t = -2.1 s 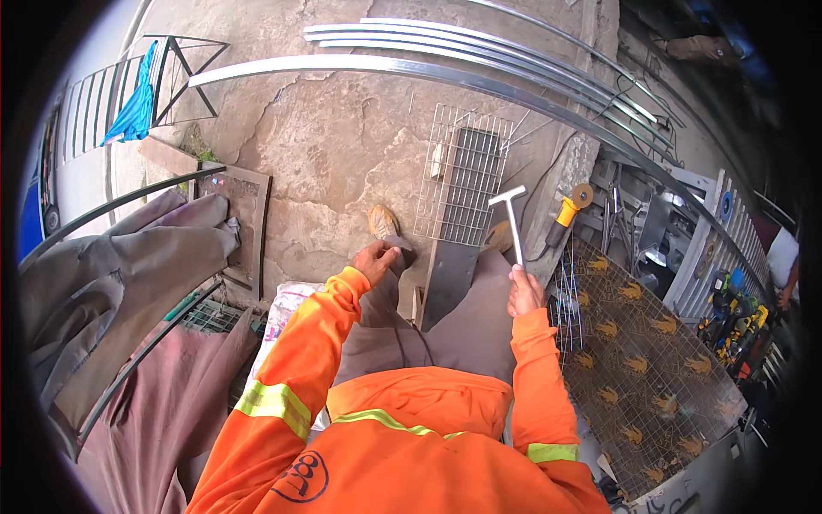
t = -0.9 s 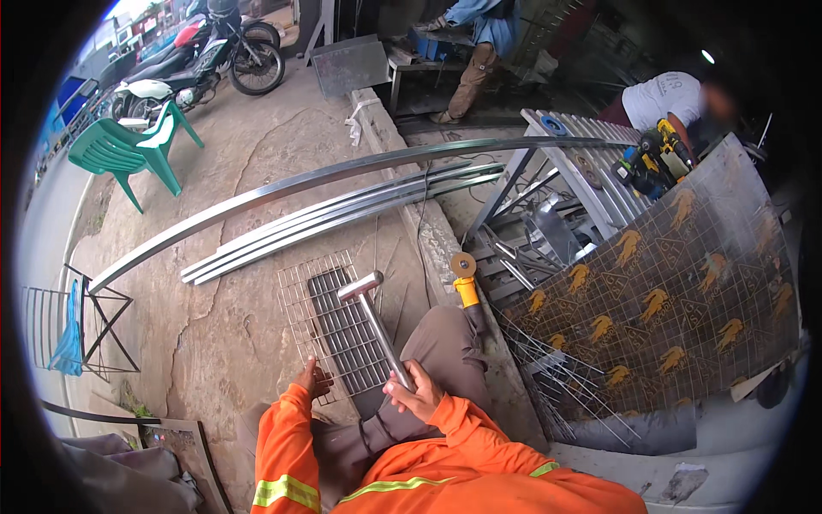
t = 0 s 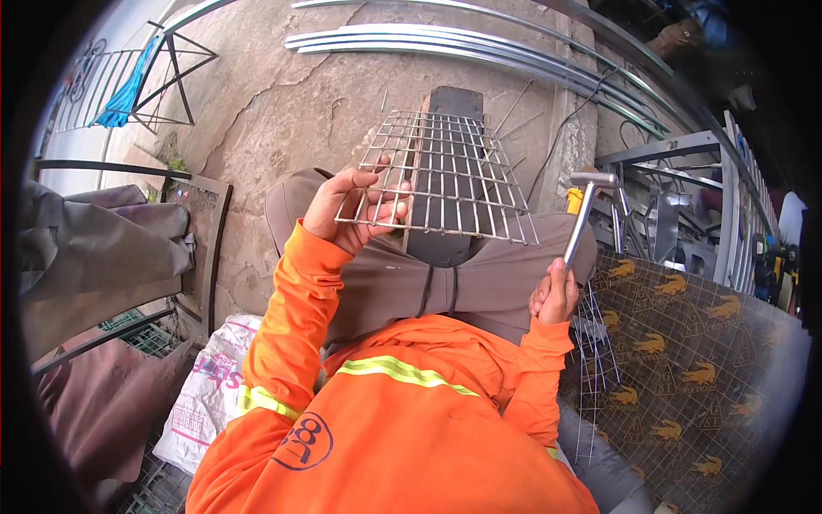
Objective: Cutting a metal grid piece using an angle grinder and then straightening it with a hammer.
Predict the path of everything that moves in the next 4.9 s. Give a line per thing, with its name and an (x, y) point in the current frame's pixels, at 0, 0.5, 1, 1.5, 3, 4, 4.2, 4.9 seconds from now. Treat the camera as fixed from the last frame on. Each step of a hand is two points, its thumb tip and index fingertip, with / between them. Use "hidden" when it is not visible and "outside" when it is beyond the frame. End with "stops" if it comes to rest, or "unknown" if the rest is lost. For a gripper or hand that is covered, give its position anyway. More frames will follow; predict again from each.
metal wire grid panel: (443, 170) (433, 137) (432, 132) (416, 134) (414, 136) (413, 131) (413, 131) (418, 135)
steel hammer: (582, 218) (567, 207) (562, 204) (558, 202) (490, 143) (502, 116) (544, 88) (490, 96)
left hand: (372, 173)/(395, 163) (339, 107)/(391, 124) (324, 112)/(375, 123) (303, 119)/(354, 132) (392, 162)/(374, 173) (396, 153)/(367, 165) (400, 161)/(370, 167) (404, 163)/(370, 173)
right hand: (564, 263)/(551, 273) (551, 251)/(541, 266) (543, 250)/(536, 269) (541, 250)/(532, 270) (489, 172)/(486, 192) (502, 145)/(490, 169) (524, 139)/(507, 153) (490, 138)/(486, 155)

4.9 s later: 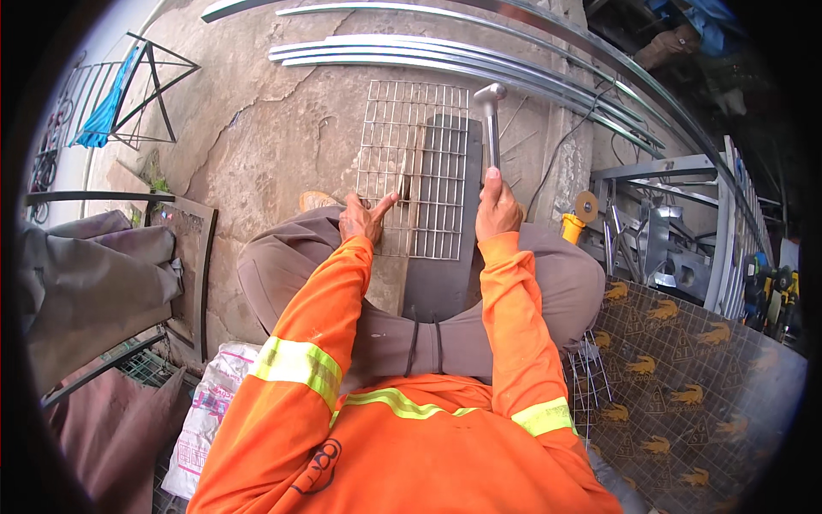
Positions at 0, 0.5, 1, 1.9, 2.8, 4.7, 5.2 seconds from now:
metal wire grid panel: (412, 167) (415, 184) (415, 191) (411, 191) (417, 192) (414, 204) (416, 201)
steel hammer: (493, 131) (509, 146) (513, 134) (502, 154) (523, 137) (492, 157) (511, 162)
left hand: (399, 200)/(362, 208) (396, 218)/(359, 225) (395, 222)/(357, 230) (393, 222)/(354, 232) (398, 213)/(381, 227) (393, 225)/(380, 235) (395, 218)/(380, 226)
right hand: (492, 180)/(486, 194) (503, 195)/(490, 208) (498, 182)/(487, 199) (499, 187)/(484, 209) (509, 168)/(494, 183) (492, 184)/(487, 205) (503, 199)/(491, 221)

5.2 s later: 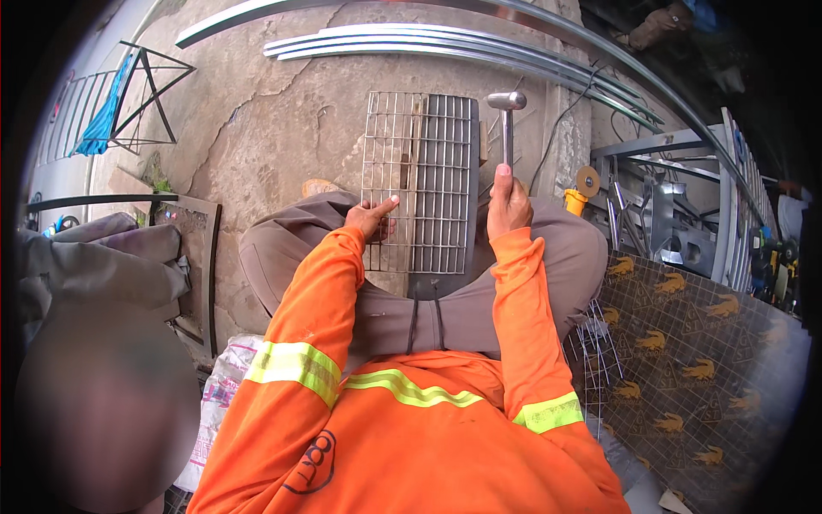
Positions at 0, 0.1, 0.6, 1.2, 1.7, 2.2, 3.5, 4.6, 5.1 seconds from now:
metal wire grid panel: (416, 180) (415, 172) (416, 168) (410, 154) (409, 141) (418, 178) (403, 171) (408, 152) (409, 122)
steel hammer: (507, 135) (509, 146) (501, 132) (505, 152) (506, 179) (492, 180) (488, 183) (493, 183) (508, 168)
left hand: (396, 197)/(382, 208) (394, 191)/(382, 201) (395, 187)/(384, 202) (371, 162)/(378, 171) (332, 171)/(355, 149) (330, 182)/(372, 182) (308, 170)/(347, 180) (336, 164)/(360, 149) (375, 144)/(376, 140)
right hand: (501, 171)/(492, 195) (507, 178)/(496, 201) (494, 160)/(488, 183) (506, 184)/(490, 212) (508, 203)/(496, 227) (494, 207)/(484, 225) (487, 207)/(478, 228) (491, 208)/(485, 225) (514, 198)/(498, 221)

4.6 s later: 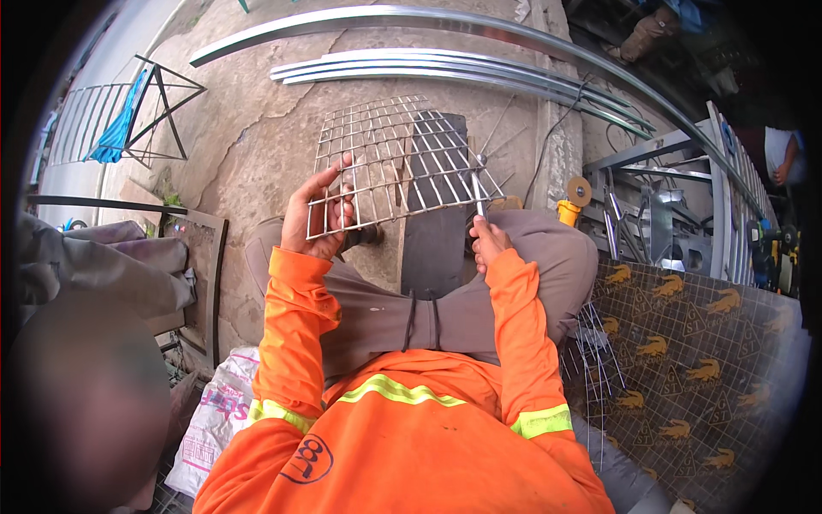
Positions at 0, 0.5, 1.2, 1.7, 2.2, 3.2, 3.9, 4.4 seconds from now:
metal wire grid panel: (392, 161) (401, 140) (397, 134) (396, 132) (395, 132) (396, 137) (402, 176) (404, 184)
steel hammer: (479, 193) (491, 176) (505, 150) (504, 143) (482, 179) (508, 171) (507, 194) (491, 193)
left hand: (327, 172)/(349, 159) (369, 160)/(371, 157) (389, 167)/(373, 175) (389, 165)/(371, 175) (387, 165)/(369, 174) (377, 160)/(377, 166) (332, 196)/(346, 199) (326, 205)/(348, 210)
right hand: (478, 216)/(474, 234) (497, 204)/(485, 229) (496, 189)/(486, 209) (489, 183)/(478, 199) (485, 199)/(479, 215) (504, 200)/(488, 227) (509, 224)/(499, 252) (494, 224)/(483, 251)

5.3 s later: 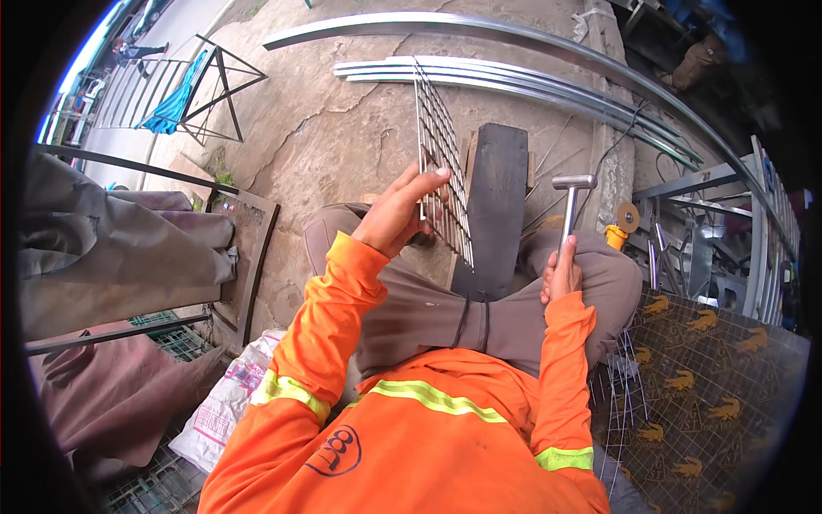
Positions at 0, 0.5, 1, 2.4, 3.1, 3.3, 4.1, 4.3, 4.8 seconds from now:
metal wire grid panel: (441, 161) (461, 167) (498, 168) (548, 177) (540, 171) (535, 166) (489, 144) (506, 157) (501, 163)
steel hammer: (570, 212) (564, 209) (562, 209) (547, 207) (538, 206) (537, 205) (543, 205) (557, 207) (586, 216)
left hand: (441, 172)/(440, 165) (492, 220)/(453, 182) (548, 171)/(489, 167) (572, 208)/(533, 147) (487, 204)/(483, 143) (489, 182)/(483, 133) (425, 124)/(418, 119) (498, 135)/(497, 134) (548, 163)/(546, 153)
right hand: (577, 237)/(554, 264) (570, 235)/(549, 264) (568, 236)/(547, 266) (557, 235)/(531, 260) (547, 230)/(523, 248) (542, 231)/(520, 248) (546, 233)/(519, 252) (560, 234)/(531, 261) (584, 241)/(555, 262)

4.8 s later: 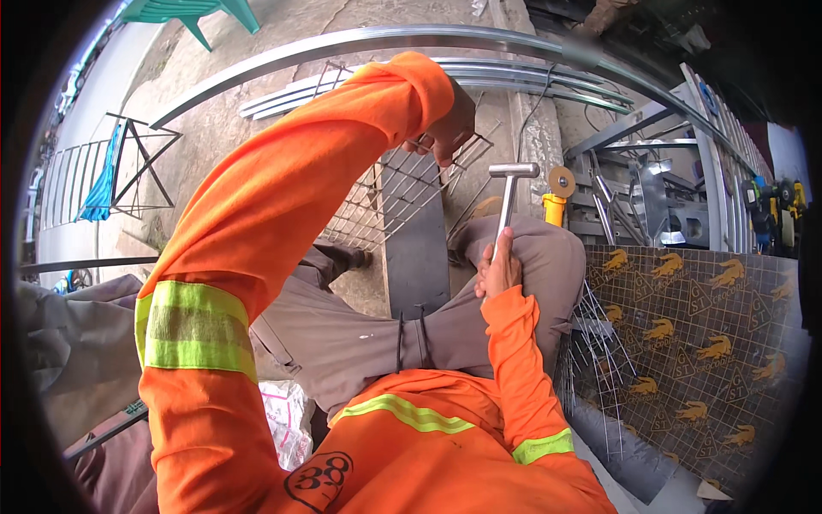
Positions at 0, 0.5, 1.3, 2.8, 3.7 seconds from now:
metal wire grid panel: (392, 180) (410, 208) (413, 195) (357, 187) (351, 194)
left hand: (442, 165)/(438, 154) (476, 180)/(450, 148) (463, 203)/(453, 171) (275, 221)/(304, 212) (287, 214)/(316, 205)

